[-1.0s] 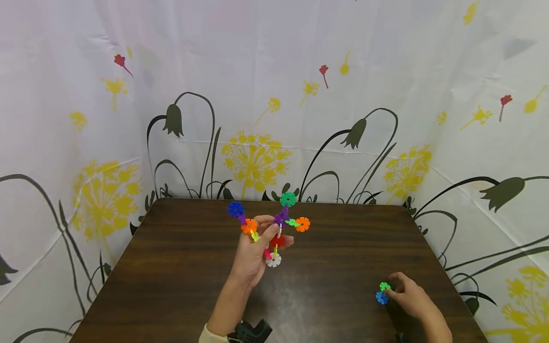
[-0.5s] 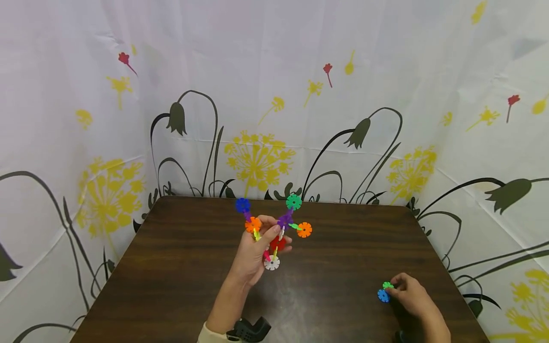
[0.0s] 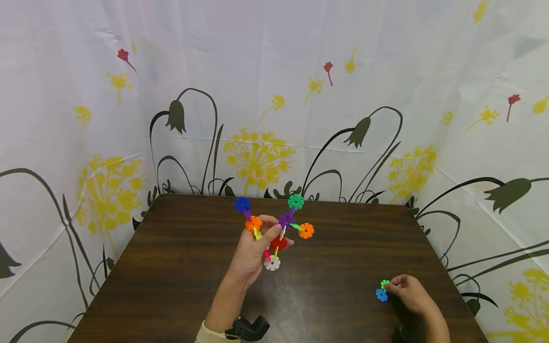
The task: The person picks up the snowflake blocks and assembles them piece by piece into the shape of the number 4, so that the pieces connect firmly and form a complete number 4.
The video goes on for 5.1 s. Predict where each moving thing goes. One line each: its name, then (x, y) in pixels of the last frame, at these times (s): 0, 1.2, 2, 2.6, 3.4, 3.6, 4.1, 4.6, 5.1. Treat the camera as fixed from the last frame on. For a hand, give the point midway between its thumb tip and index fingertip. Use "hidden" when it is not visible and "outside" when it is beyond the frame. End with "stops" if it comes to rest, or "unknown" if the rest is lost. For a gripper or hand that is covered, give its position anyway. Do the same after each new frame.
multicolored snowflake block assembly: (274, 233) (279, 240) (282, 250) (280, 247) (278, 245) (277, 242) (263, 231) (263, 225) (249, 215)
light green snowflake block: (385, 285) (296, 221) (290, 233) (282, 231) (281, 230) (279, 227) (268, 217) (270, 214) (255, 203)
left hand: (269, 225) (276, 235) (278, 245) (276, 239) (274, 235) (272, 234) (260, 224) (259, 220) (247, 209)
right hand: (375, 284) (289, 220) (279, 223) (274, 225) (272, 233) (274, 227) (329, 255) (359, 288) (366, 299)

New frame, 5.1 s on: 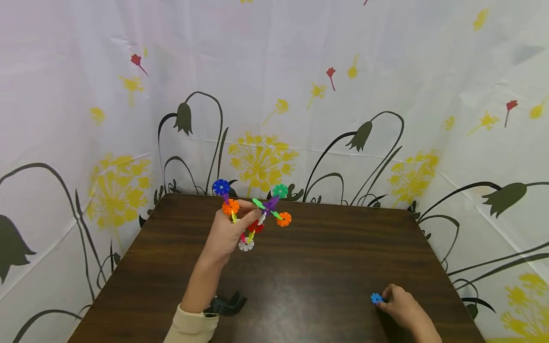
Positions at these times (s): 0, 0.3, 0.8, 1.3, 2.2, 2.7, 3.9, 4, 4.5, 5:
multicolored snowflake block assembly: (252, 215) (249, 213) (249, 214) (259, 218) (279, 227) (281, 228) (278, 234) (278, 233) (274, 232) (282, 235)
light green snowflake block: (258, 204) (254, 200) (253, 200) (266, 209) (290, 222) (291, 225) (287, 229) (287, 229) (282, 226) (290, 228)
light blue snowflake block: (377, 298) (370, 297) (366, 299) (340, 237) (293, 211) (290, 216) (284, 219) (283, 219) (279, 215) (288, 218)
left hand: (251, 210) (246, 207) (246, 207) (257, 214) (277, 227) (278, 230) (275, 233) (274, 234) (269, 225) (263, 215)
right hand: (367, 301) (361, 298) (355, 294) (334, 236) (285, 208) (281, 212) (273, 227) (273, 228) (294, 220) (302, 234)

